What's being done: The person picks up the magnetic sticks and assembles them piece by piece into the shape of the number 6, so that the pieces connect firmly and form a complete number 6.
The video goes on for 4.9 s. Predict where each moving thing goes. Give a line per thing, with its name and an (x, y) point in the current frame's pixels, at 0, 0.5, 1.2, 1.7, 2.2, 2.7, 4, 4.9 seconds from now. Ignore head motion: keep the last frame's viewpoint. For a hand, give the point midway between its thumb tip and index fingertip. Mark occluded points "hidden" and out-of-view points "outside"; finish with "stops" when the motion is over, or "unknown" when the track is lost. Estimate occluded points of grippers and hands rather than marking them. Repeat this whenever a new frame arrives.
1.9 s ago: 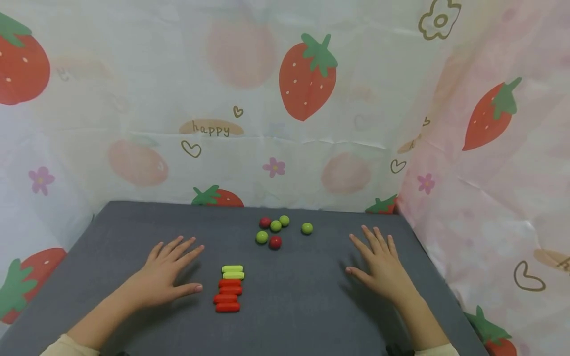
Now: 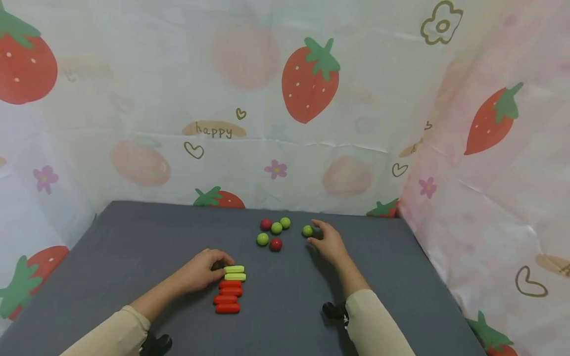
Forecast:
yellow-green magnetic stick: (234, 269) (234, 268) (232, 267) (235, 263) (246, 263) (262, 269) (285, 281) (293, 282)
green magnetic ball: (307, 231) (307, 231) (306, 232) (307, 241) (308, 253) (304, 277) (302, 280) (307, 282)
left hand: (231, 262) (231, 262) (229, 262) (232, 259) (243, 258) (257, 262) (278, 273) (285, 274)
right hand: (305, 226) (304, 226) (303, 227) (303, 236) (303, 248) (300, 269) (297, 272) (295, 273)

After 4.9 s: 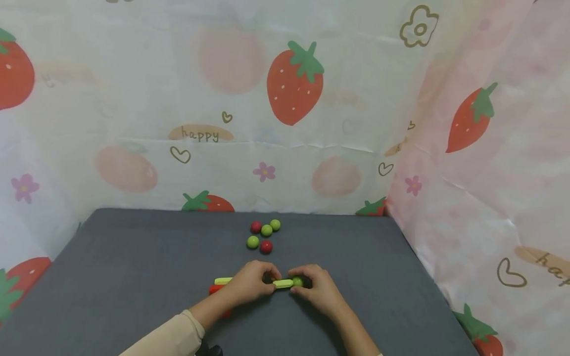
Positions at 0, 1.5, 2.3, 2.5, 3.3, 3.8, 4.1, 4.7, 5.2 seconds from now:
red magnetic ball: (266, 247) (266, 247) (267, 246) (267, 246) (260, 253) (256, 279) (256, 287) (262, 292) (264, 294)
left hand: (276, 276) (270, 242) (267, 241) (268, 241) (259, 248) (258, 271) (256, 280) (261, 285) (264, 287)

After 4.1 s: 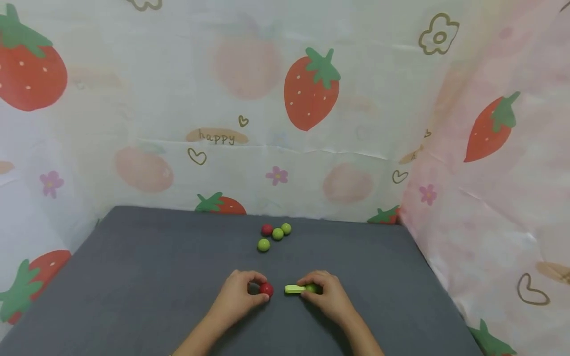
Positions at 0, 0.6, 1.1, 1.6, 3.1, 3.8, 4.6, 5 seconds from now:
left hand: (266, 282) (271, 288) (274, 291) (274, 290) (247, 266) (233, 272) (234, 273) (235, 267)

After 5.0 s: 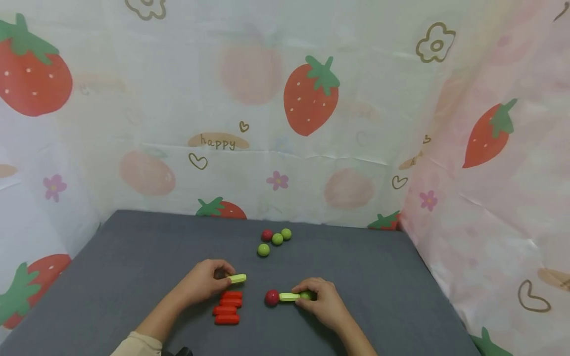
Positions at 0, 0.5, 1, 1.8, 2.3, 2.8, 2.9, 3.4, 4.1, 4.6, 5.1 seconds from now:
yellow-green magnetic stick: (289, 297) (288, 290) (287, 286) (287, 287) (286, 287) (287, 286) (287, 286) (288, 283) (287, 277) stops
green magnetic ball: (305, 296) (303, 290) (303, 287) (302, 286) (302, 286) (303, 286) (303, 285) (303, 283) (302, 278) stops
red magnetic ball: (272, 298) (271, 289) (270, 286) (271, 286) (270, 286) (271, 285) (271, 285) (272, 281) (271, 276) stops
yellow-green magnetic stick: (237, 279) (243, 282) (253, 293) (260, 295) (263, 298) (267, 301) (268, 301) (272, 298) (270, 293) (272, 292) (275, 292)
left hand: (234, 272) (238, 276) (249, 287) (255, 289) (260, 293) (265, 300) (266, 301) (270, 299) (269, 293) stops
right hand: (289, 288) (289, 281) (288, 279) (288, 279) (288, 279) (288, 278) (288, 278) (289, 275) (288, 271) stops

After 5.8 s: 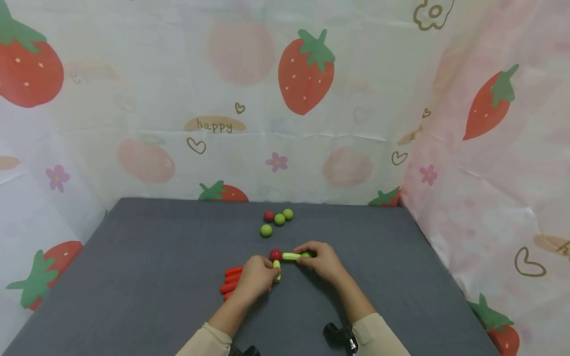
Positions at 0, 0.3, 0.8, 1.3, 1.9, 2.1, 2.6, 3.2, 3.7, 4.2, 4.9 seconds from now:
green magnetic ball: (266, 230) (266, 230) (266, 230) (265, 232) (267, 232) (269, 230) (281, 251) (285, 284) (284, 290) (282, 290) (281, 285)
right hand: (292, 250) (289, 246) (269, 224) (264, 226) (263, 227) (266, 225) (278, 245) (281, 275) (280, 281) (279, 282) (279, 277)

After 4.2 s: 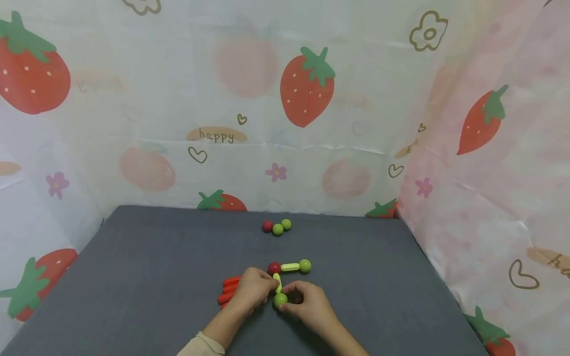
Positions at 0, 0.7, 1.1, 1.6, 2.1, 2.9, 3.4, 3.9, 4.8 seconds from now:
yellow-green magnetic stick: (289, 267) (290, 262) (289, 259) stops
red magnetic ball: (274, 268) (274, 264) (274, 260) (273, 258) stops
yellow-green magnetic stick: (278, 283) (277, 278) (277, 274) (275, 272) stops
green magnetic ball: (281, 300) (280, 295) (280, 290) (277, 286) (274, 286) stops
red magnetic stick: (228, 305) (228, 305) (228, 305) (228, 305) (235, 303) (234, 305) (236, 305) (246, 301) (266, 294)
left hand: (275, 278) (273, 276) (266, 275) (241, 285) (235, 298) (233, 302) (235, 302) (243, 297) (263, 293)
right hand: (277, 292) (277, 287) (278, 282) (275, 279) stops

